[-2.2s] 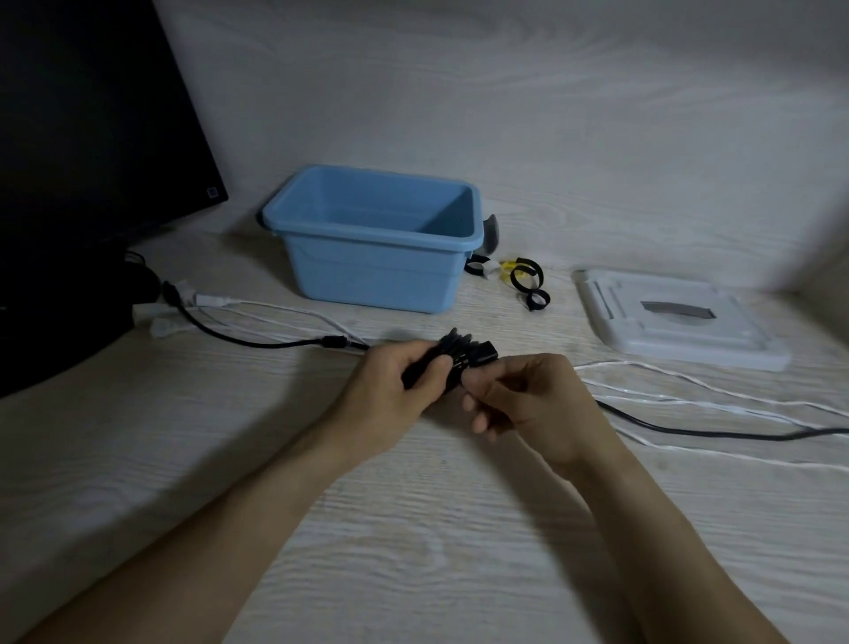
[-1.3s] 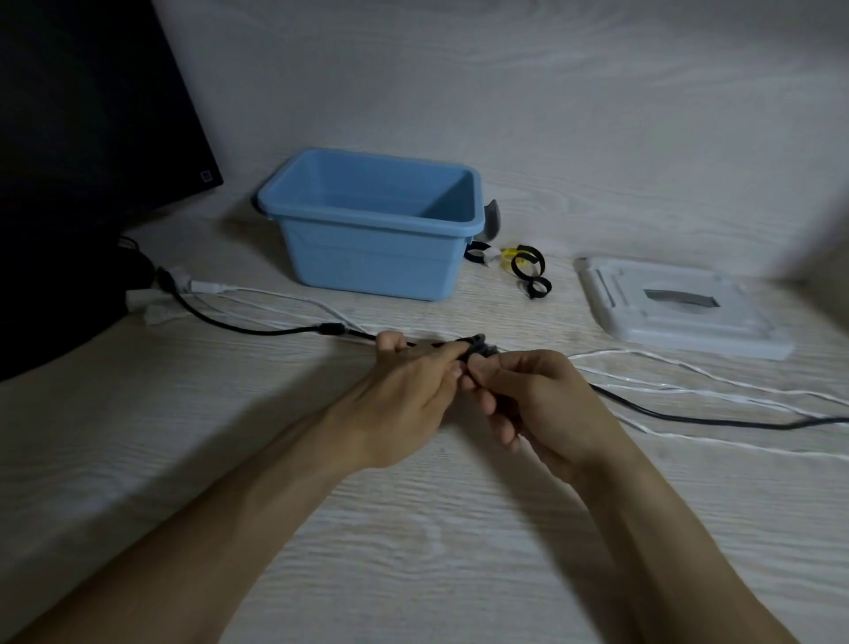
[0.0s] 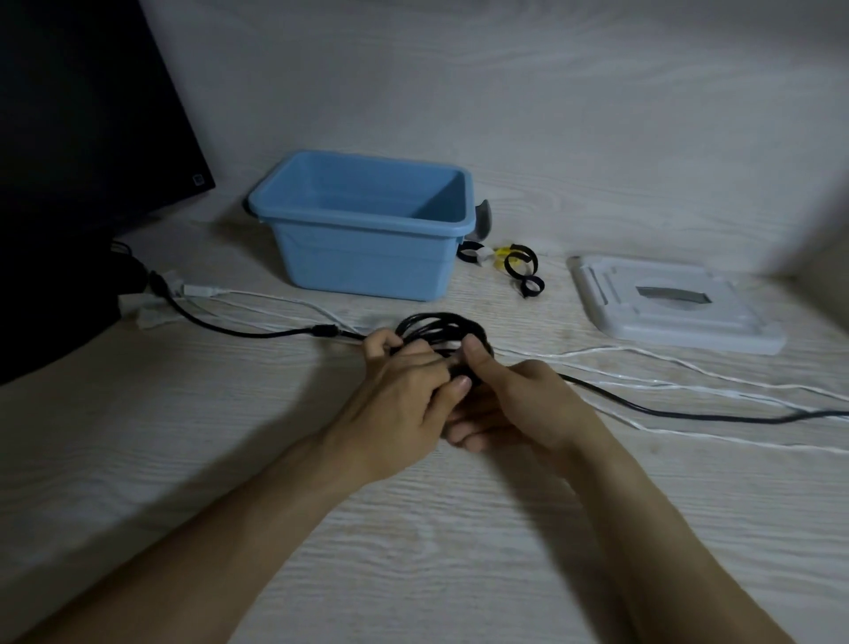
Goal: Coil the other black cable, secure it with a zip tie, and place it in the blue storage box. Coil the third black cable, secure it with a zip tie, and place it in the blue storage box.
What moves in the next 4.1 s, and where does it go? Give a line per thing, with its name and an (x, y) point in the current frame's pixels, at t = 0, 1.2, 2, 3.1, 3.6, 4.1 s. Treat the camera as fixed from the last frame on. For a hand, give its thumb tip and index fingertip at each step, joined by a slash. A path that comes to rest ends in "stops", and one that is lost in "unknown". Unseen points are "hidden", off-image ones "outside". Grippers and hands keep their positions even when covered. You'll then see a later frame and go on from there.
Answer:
coiled black cable bundle: (442, 332) (457, 335) (423, 296) (437, 207) (403, 213) (403, 213)
left hand: (463, 368)/(454, 403) (451, 371)/(455, 353) (426, 323)/(432, 344) (422, 233)/(400, 237) (449, 190)/(426, 203) (363, 327)/(369, 324)
right hand: (459, 338)/(445, 407) (458, 342)/(442, 365) (499, 344)/(446, 327) (487, 347)/(450, 346) (482, 354)/(454, 348) (485, 343)/(477, 346)

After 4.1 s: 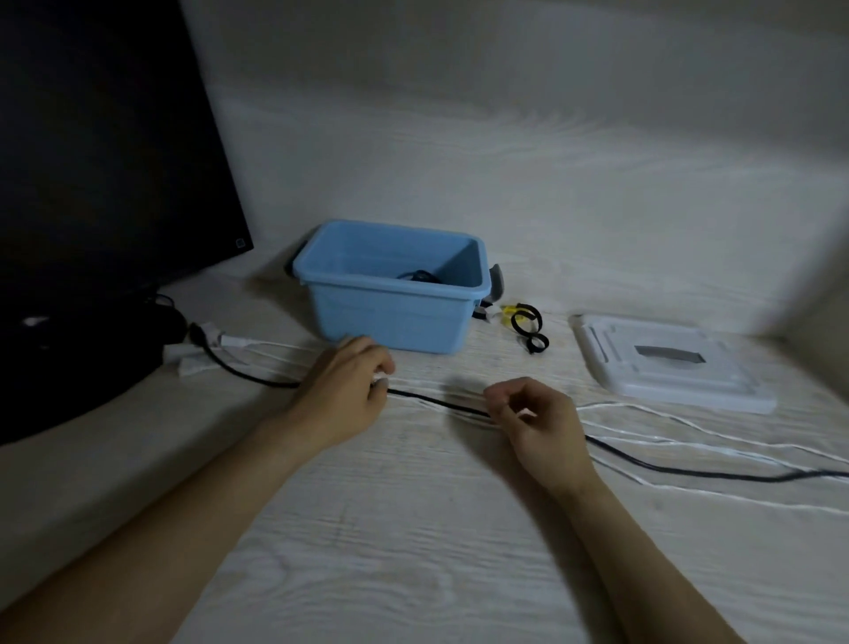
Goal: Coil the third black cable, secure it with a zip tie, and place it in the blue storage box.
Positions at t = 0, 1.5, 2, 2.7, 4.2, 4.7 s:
long black USB cable: (438, 401) (445, 349) (425, 352) (381, 475) (436, 379) (342, 349)
left hand: (381, 380)/(387, 377) (327, 323)/(333, 342) (284, 325)/(273, 341) (376, 358)/(390, 349) (384, 362)/(379, 380) (274, 338)/(285, 346)
right hand: (493, 398)/(486, 401) (474, 390)/(474, 379) (515, 384)/(523, 399) (412, 470)/(419, 477) (466, 394)/(455, 405) (520, 388)/(535, 391)

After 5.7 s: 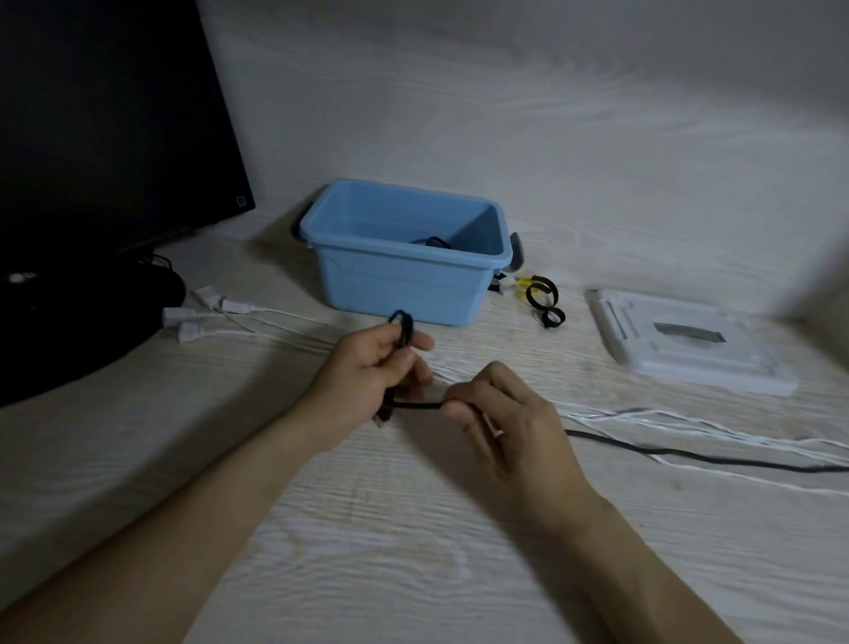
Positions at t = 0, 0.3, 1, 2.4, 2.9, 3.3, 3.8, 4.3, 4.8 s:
long black USB cable: (395, 385) (436, 389) (469, 369) (425, 331) (364, 343) (401, 329) (429, 340) (450, 405) (343, 292)
left hand: (409, 353)/(429, 350) (439, 366)/(446, 422) (454, 382)/(459, 401) (378, 316)/(361, 343) (320, 292)/(331, 299) (410, 335)/(424, 334) (436, 365)/(450, 364) (453, 376)/(421, 413) (278, 276)/(274, 303)
right hand: (449, 396)/(442, 396) (472, 370)/(479, 381) (503, 355)/(479, 392) (489, 376)/(479, 371) (450, 408)/(435, 393) (435, 435)/(409, 416) (434, 424)/(412, 401) (464, 403)/(505, 395) (530, 357)/(525, 349)

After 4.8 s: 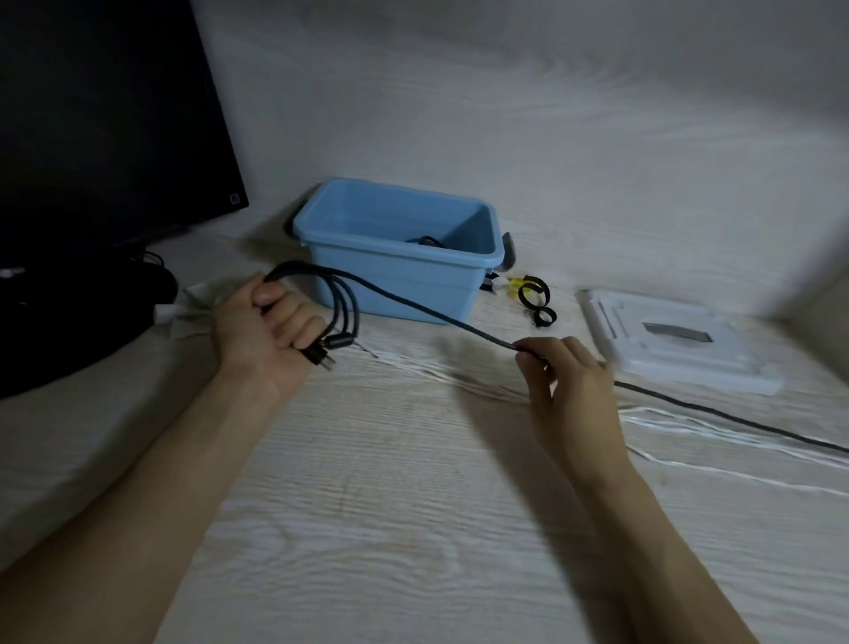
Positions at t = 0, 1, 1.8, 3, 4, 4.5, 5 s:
long black USB cable: (336, 289) (337, 313) (421, 374) (472, 439) (371, 349) (346, 366) (311, 287)
left hand: (271, 273)/(267, 300) (274, 288)/(273, 301) (438, 383)/(432, 397) (464, 371)/(460, 400) (300, 308)/(283, 352) (307, 310)/(286, 348) (248, 273)/(241, 291)
right hand: (521, 355)/(517, 347) (481, 376)/(474, 369) (435, 392)/(426, 389) (484, 360)/(484, 408) (605, 354)/(590, 379) (459, 288)/(446, 286) (440, 341)/(445, 345)

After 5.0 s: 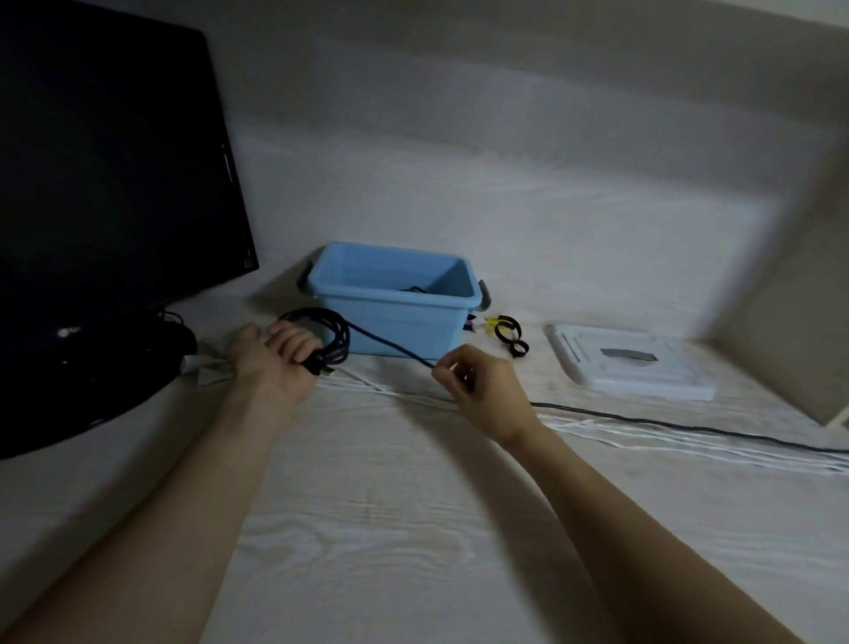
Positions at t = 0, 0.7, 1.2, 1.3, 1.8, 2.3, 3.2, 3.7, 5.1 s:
long black USB cable: (329, 329) (378, 355) (415, 414) (419, 416) (428, 398) (423, 386) (327, 347) (380, 346) (421, 419)
left hand: (273, 322)/(274, 335) (389, 365)/(395, 376) (407, 363)/(390, 400) (410, 362)/(394, 399) (417, 374)/(411, 405) (388, 351)/(381, 377) (295, 315)/(310, 327) (395, 357)/(400, 366) (422, 368)/(423, 392)
right hand: (436, 367)/(440, 371) (393, 395)/(395, 385) (423, 371)/(410, 395) (429, 375)/(407, 397) (438, 375)/(433, 398) (451, 369)/(454, 376) (406, 433)/(394, 431) (414, 387)/(411, 372) (430, 369)/(415, 375)

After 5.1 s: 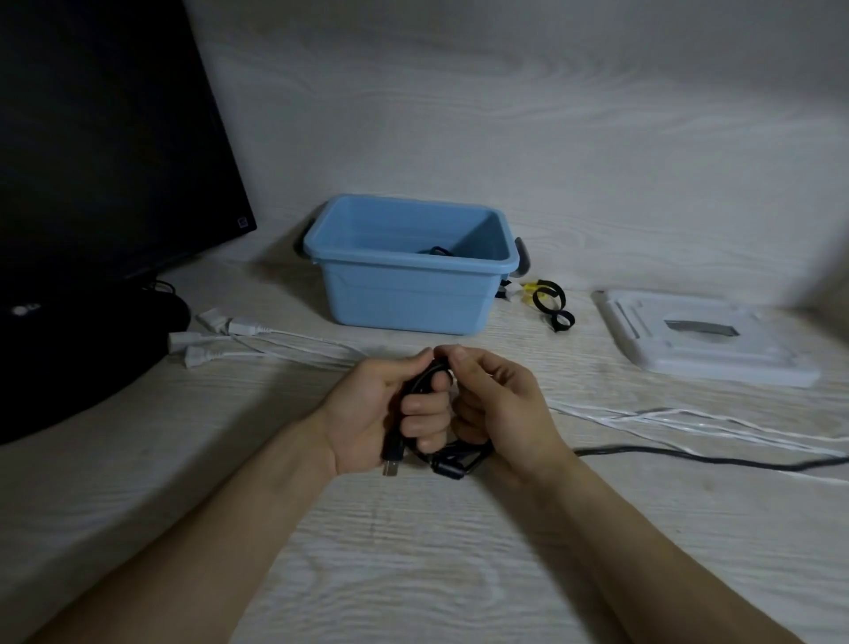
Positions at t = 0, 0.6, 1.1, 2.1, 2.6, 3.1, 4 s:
long black USB cable: (440, 418) (447, 461) (427, 385) (384, 324) (346, 338) (419, 350) (451, 420)
left hand: (442, 354)/(443, 387) (451, 370)/(453, 390) (400, 330)/(373, 364) (316, 282)/(314, 323) (330, 293)/(333, 306) (440, 359)/(442, 374) (444, 366)/(440, 413)
right hand: (453, 355)/(434, 362) (457, 356)/(433, 373) (453, 361)/(462, 384) (495, 349)/(491, 345) (418, 419)/(384, 390) (415, 400)/(453, 388) (455, 364)/(440, 376)

